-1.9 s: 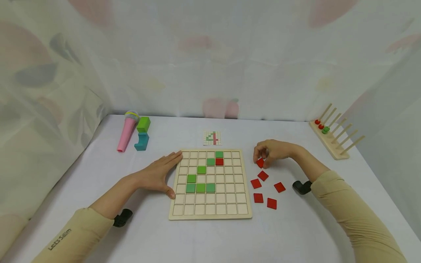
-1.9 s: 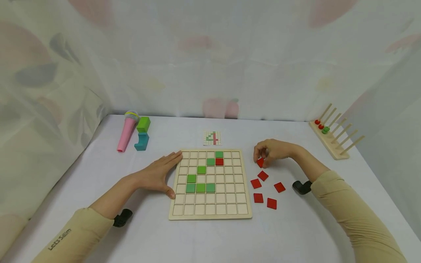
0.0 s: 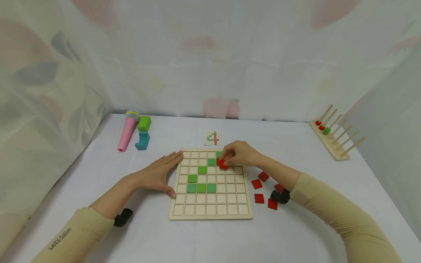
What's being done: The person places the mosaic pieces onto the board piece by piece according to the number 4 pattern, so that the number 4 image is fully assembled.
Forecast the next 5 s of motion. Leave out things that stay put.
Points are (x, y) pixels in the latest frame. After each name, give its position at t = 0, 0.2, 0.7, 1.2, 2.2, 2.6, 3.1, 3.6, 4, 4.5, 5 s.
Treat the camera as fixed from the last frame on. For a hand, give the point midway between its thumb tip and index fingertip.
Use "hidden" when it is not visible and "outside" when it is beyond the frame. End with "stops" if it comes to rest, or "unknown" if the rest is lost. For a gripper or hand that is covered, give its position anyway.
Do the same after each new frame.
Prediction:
right hand: (218, 163) (216, 166) (215, 168) (216, 168) (222, 161) (236, 160) (254, 167) (260, 174) stops

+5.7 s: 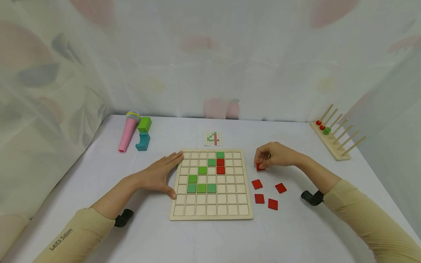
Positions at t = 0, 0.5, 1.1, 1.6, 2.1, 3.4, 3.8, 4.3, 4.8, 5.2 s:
red square mosaic tile: (261, 167) (248, 164) (234, 167) (225, 174) (222, 177) stops
right hand: (255, 167) (243, 162) (229, 165) (220, 171) (217, 174) (223, 171) (236, 169) (246, 174) (251, 182) (250, 185)

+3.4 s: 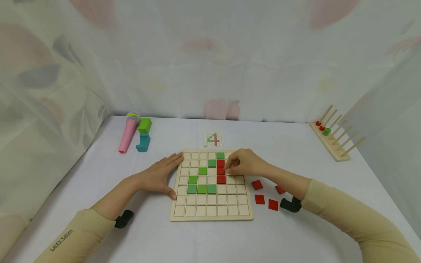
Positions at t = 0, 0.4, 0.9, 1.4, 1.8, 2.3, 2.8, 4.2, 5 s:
red square mosaic tile: (257, 185) (257, 185) (257, 185) (257, 185) (257, 185) (257, 185) (256, 181) (226, 182) (222, 189)
right hand: (223, 172) (236, 169) (246, 175) (251, 183) (251, 186) (252, 187) (250, 183) (221, 179) (217, 186)

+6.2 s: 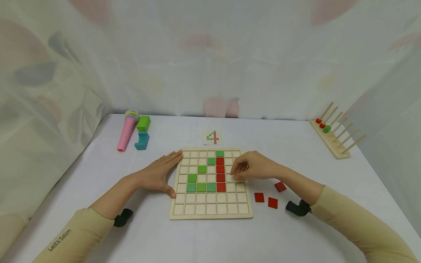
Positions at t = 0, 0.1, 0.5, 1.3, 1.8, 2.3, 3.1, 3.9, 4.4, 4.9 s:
red square mosaic tile: (259, 197) (259, 197) (259, 197) (259, 197) (259, 197) (259, 197) (253, 184) (233, 181) (224, 189) (222, 195)
right hand: (230, 179) (233, 179) (246, 183) (253, 196) (253, 199) (253, 200) (248, 184) (226, 181) (220, 187) (217, 192)

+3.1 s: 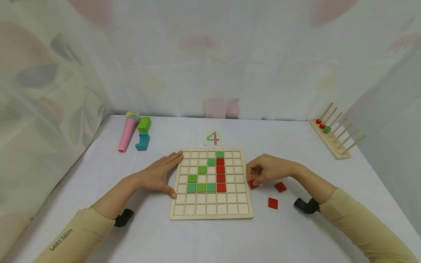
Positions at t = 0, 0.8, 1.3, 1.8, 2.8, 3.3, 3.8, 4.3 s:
red square mosaic tile: (253, 184) (233, 181) (224, 189) (222, 195) stops
right hand: (248, 184) (227, 181) (220, 187) (217, 193) (217, 196) (221, 191) (239, 186) (257, 191)

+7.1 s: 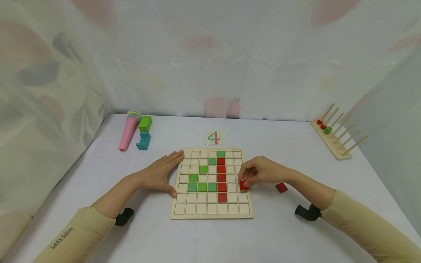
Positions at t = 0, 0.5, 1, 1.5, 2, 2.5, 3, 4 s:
red square mosaic tile: (244, 186) (228, 191) (224, 202) (223, 208) stops
right hand: (238, 185) (223, 191) (218, 200) (217, 206) (218, 208) (219, 206) (235, 181) (269, 181)

